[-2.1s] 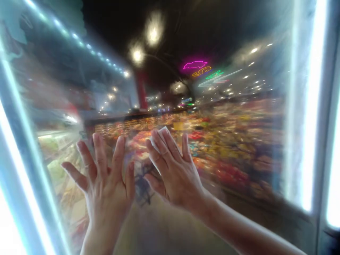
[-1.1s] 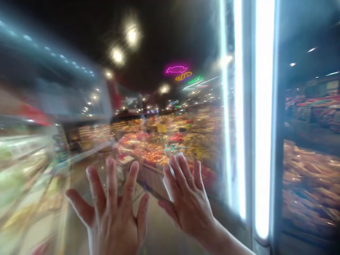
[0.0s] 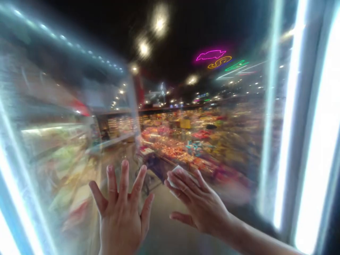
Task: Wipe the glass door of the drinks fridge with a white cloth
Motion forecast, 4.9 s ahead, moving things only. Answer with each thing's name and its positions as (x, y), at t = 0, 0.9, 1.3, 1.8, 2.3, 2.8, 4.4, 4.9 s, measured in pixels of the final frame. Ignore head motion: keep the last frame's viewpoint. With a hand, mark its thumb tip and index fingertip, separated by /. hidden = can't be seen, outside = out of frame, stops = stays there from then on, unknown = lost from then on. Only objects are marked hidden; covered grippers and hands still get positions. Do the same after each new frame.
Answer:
white cloth: (178, 177) (70, 125) (57, 142) (100, 98) (156, 108) (225, 62) (93, 159) (42, 154)
left hand: (148, 193)/(144, 168) (61, 179)/(38, 158) (52, 169)/(25, 148) (80, 143)/(60, 114) (148, 120)/(145, 78) (198, 113)/(207, 62) (96, 161)/(84, 138) (60, 168)/(36, 150)
right hand: (171, 198)/(170, 165) (69, 180)/(53, 145) (64, 174)/(46, 141) (103, 145)/(83, 108) (164, 135)/(149, 92) (204, 111)/(205, 69) unknown

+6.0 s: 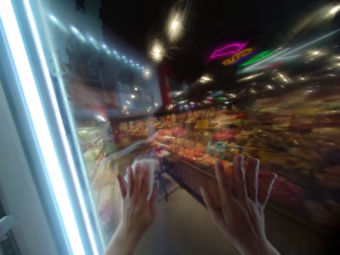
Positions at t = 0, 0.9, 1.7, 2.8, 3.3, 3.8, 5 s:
white cloth: (142, 175) (235, 155) (282, 173) (246, 167) (247, 212) (198, 200) (125, 190)
left hand: (151, 185)/(149, 167) (258, 190)/(280, 165) (288, 195)/(324, 170) (261, 192)/(287, 169) (242, 208)/(261, 188) (204, 207)/(210, 188) (131, 191)/(122, 174)
right hand: (201, 185)/(220, 162) (315, 186)/outside (332, 187)/outside (320, 191)/outside (318, 191)/outside (270, 207)/(303, 183) unknown

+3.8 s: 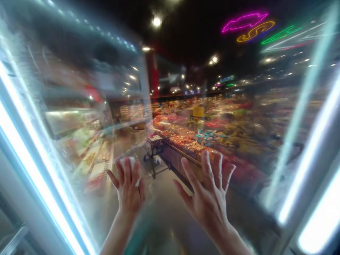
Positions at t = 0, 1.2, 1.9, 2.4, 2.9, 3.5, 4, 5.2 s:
white cloth: (130, 170) (81, 161) (74, 170) (98, 135) (151, 132) (157, 148) (161, 160) (78, 151)
left hand: (139, 176)/(136, 162) (89, 163)/(76, 149) (81, 159)/(68, 145) (120, 148)/(109, 128) (170, 156)/(173, 135) (192, 189)/(210, 179) (169, 173)/(183, 160) (93, 155)/(86, 140)

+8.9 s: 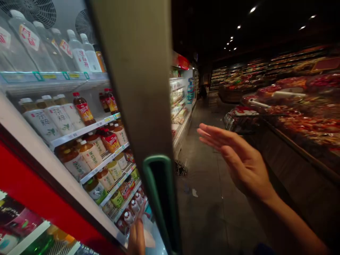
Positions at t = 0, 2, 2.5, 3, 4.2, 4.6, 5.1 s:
white cloth: hidden hidden hidden (104, 128) (105, 114) (120, 113) (137, 103)
glass fridge door: (149, 127) (106, 125) stops
right hand: (218, 149)/(207, 135) (157, 187)/(159, 184) (135, 175)/(135, 171) (109, 143)/(103, 131) (108, 132)/(98, 117) (121, 125)/(117, 109) (137, 116)/(134, 102)

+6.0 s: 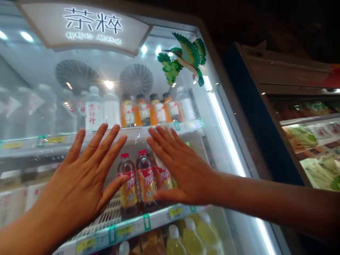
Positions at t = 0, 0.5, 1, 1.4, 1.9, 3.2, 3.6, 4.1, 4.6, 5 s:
white cloth: (161, 145) (103, 151) (19, 126) outside (5, 224) (227, 225) (213, 216) outside outside outside
left hand: (125, 179)/(130, 141) (82, 178)/(74, 140) outside outside outside outside/(184, 250) outside/(157, 254) outside outside outside
right hand: (151, 193)/(148, 133) (87, 202)/(82, 137) (4, 191)/(1, 131) outside outside (193, 254)/(214, 204) (179, 241)/(204, 201) outside/(148, 244) outside outside

